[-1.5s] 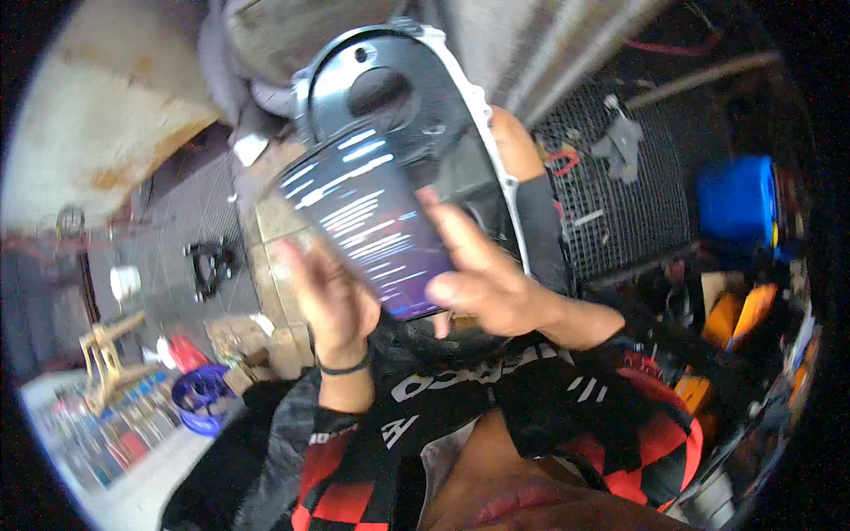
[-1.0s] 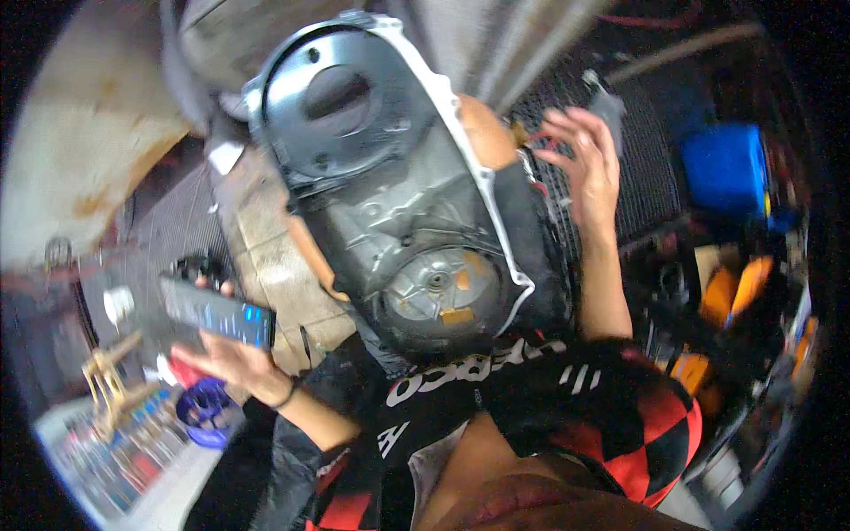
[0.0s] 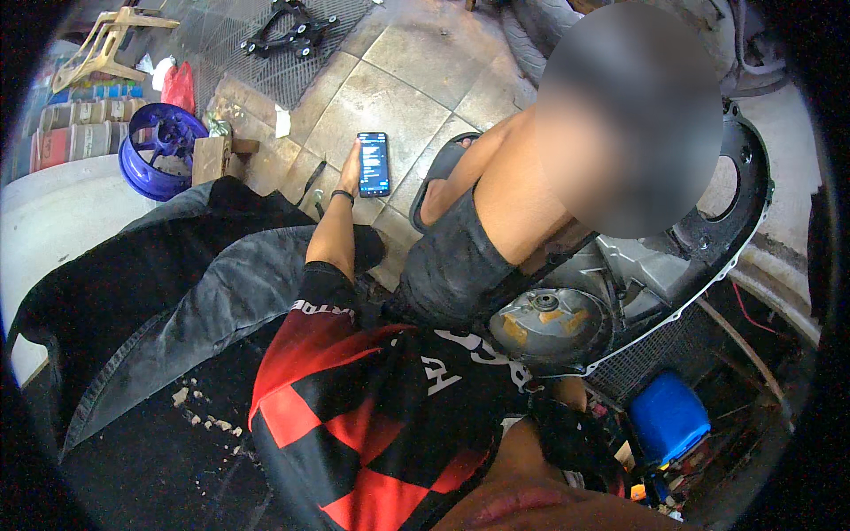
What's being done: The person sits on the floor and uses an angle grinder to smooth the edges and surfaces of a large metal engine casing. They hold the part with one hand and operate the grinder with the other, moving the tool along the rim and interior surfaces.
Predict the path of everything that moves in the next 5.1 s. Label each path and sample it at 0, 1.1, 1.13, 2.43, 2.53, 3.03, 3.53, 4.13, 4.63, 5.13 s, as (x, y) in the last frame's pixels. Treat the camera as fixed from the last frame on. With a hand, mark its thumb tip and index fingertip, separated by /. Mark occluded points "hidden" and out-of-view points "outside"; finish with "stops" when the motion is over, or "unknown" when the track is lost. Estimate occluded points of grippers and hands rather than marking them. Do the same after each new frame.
black angle grinder with red disc: hidden (676, 421) (679, 434) (725, 343) (724, 347) (728, 332) (738, 321) (735, 283) (735, 284) (738, 289)
left hand: (356, 139)/(374, 144) (385, 96)/(375, 79) (427, 115)/(415, 89) (629, 397)/(661, 318) (628, 400)/(659, 320) (627, 393)/(653, 313) (645, 403)/(670, 343) (683, 363)/(711, 236) (692, 362)/(716, 236) (694, 364)/(714, 240)
right hand: (554, 332)/(573, 330) (678, 456)/(705, 395) (679, 470)/(714, 408) (752, 409)/(741, 291) (747, 417)/(744, 293) (750, 397)/(739, 290) (774, 350)/(748, 271) (763, 291)/(743, 247) (765, 294)/(743, 252) (767, 300)/(750, 254)

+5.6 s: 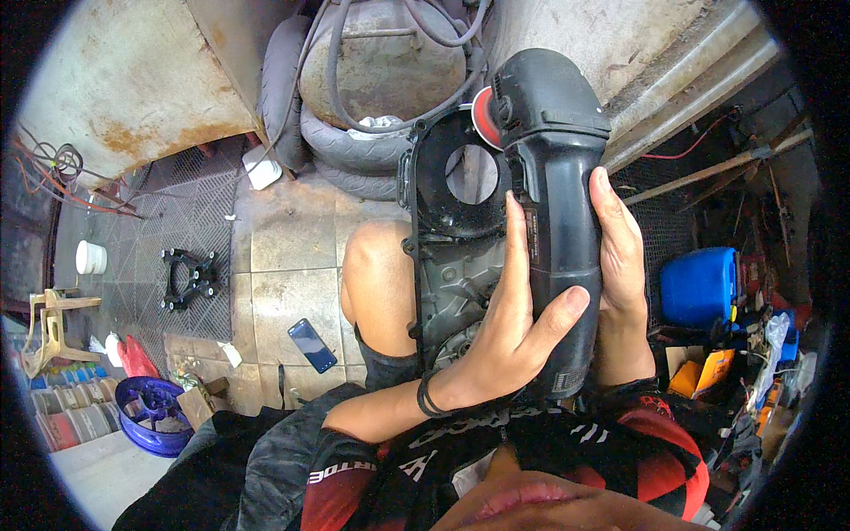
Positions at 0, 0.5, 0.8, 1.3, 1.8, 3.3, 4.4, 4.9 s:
black angle grinder with red disc: (558, 206) (551, 208) (553, 206) (552, 201) (559, 205) (571, 212) (577, 215) (578, 219)
right hand: (598, 169)/(546, 169) (590, 168)/(539, 169) (594, 168)/(542, 169) (591, 159)/(540, 163) (600, 162)/(551, 165) (612, 176)/(566, 177) (615, 183)/(572, 184) (612, 188)/(571, 190)

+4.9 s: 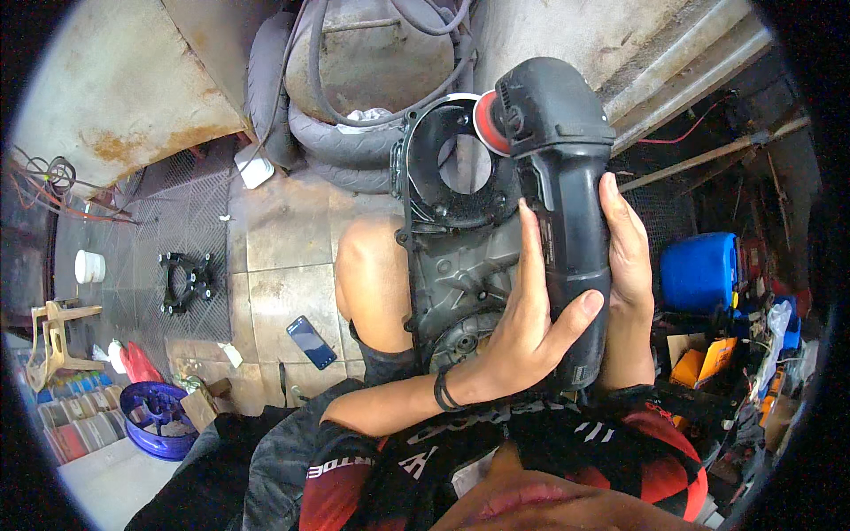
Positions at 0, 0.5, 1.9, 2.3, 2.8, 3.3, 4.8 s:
black angle grinder with red disc: (568, 208) (567, 208) (573, 206) (577, 208) (577, 213) (573, 214) (584, 233)
right hand: (604, 174)/(560, 177) (609, 174)/(565, 176) (613, 172)/(572, 175) (616, 175)/(572, 177) (616, 181)/(573, 181) (616, 186)/(572, 183) (623, 204)/(579, 203)

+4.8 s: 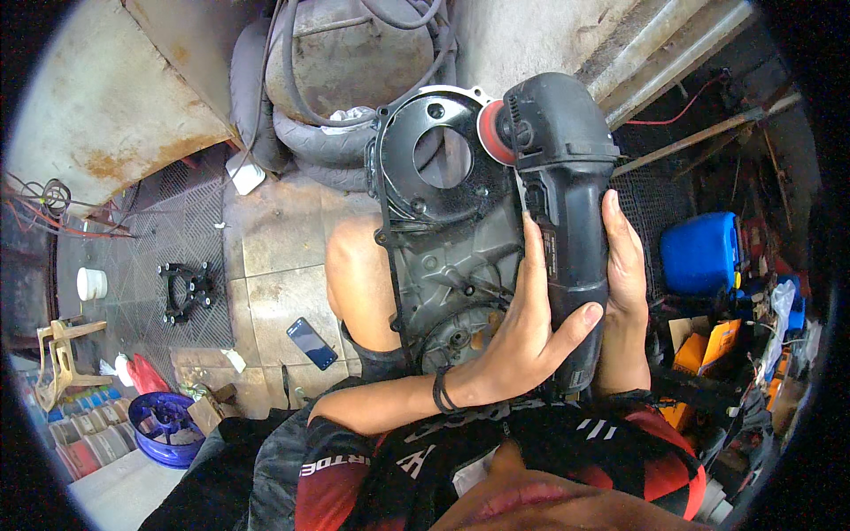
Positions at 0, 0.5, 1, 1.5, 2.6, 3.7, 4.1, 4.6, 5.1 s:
black angle grinder with red disc: (570, 223) (570, 224) (578, 236) (570, 214) (582, 222) (476, 221) (432, 268) (435, 253) (460, 204)
right hand: (610, 190)/(564, 191) (609, 190)/(566, 194) (620, 204)/(576, 202) (615, 186)/(572, 186) (619, 190)/(577, 188) (519, 191)/(482, 171) (498, 327)/(451, 216) (509, 283)/(450, 193) (512, 219)/(475, 152)

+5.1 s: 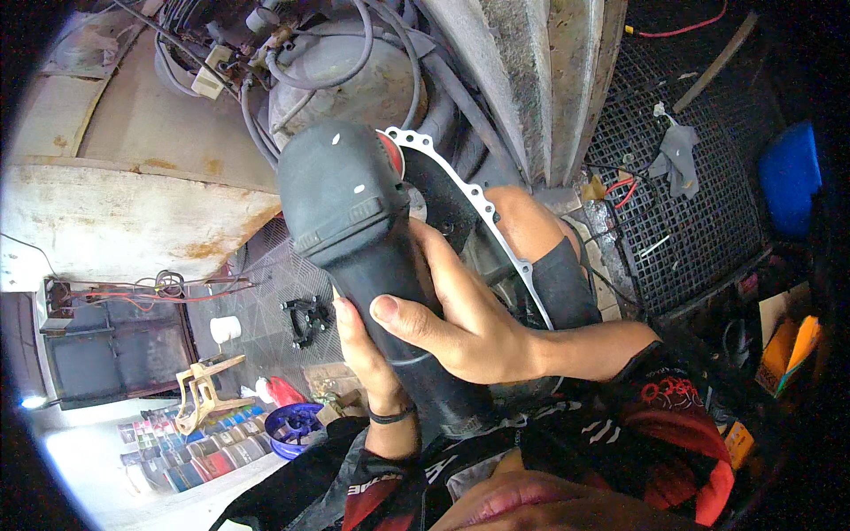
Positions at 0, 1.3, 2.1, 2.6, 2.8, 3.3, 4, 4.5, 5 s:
black angle grinder with red disc: (380, 276) (413, 268) (444, 248) (542, 208) (531, 192) (518, 198) (522, 199) (462, 212) (438, 211)
left hand: (330, 304)/(347, 258) (373, 276)/(381, 243) (385, 313)/(386, 250) (386, 323)/(379, 322) (426, 330)/(411, 333) (443, 341)/(428, 342) (392, 347)/(381, 307) (462, 261)/(436, 176) (433, 256)/(416, 181)
right hand: (381, 305)/(382, 222) (410, 289)/(410, 225) (511, 193)/(472, 183) (548, 228)/(471, 110) (539, 214)/(459, 95) (512, 221)/(453, 106) (543, 188)/(467, 140) (475, 196)/(459, 158) (451, 192)/(440, 163)

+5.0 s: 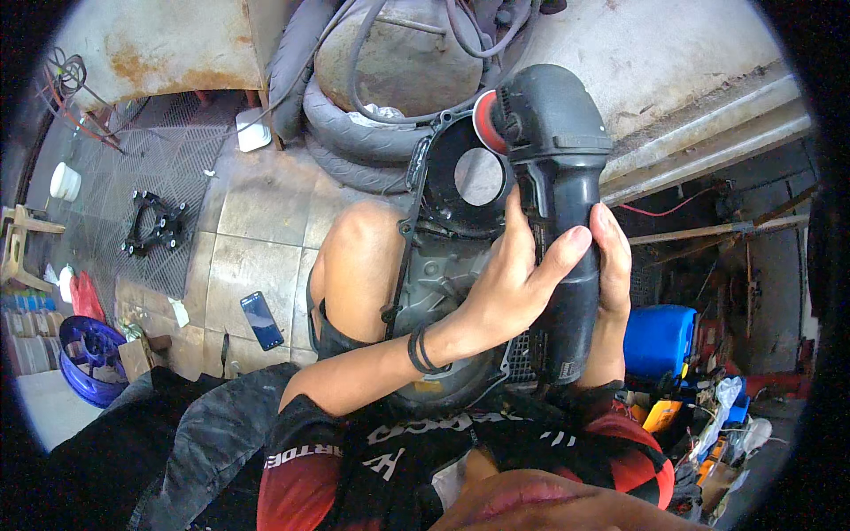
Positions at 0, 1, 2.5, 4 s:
black angle grinder with red disc: (563, 210) (545, 205) stops
left hand: (579, 236)/(550, 179) (562, 233)/(523, 175) (556, 229)/(523, 176) (555, 232)/(523, 179)
right hand: (601, 209)/(564, 182) (580, 202)/(540, 170) stops

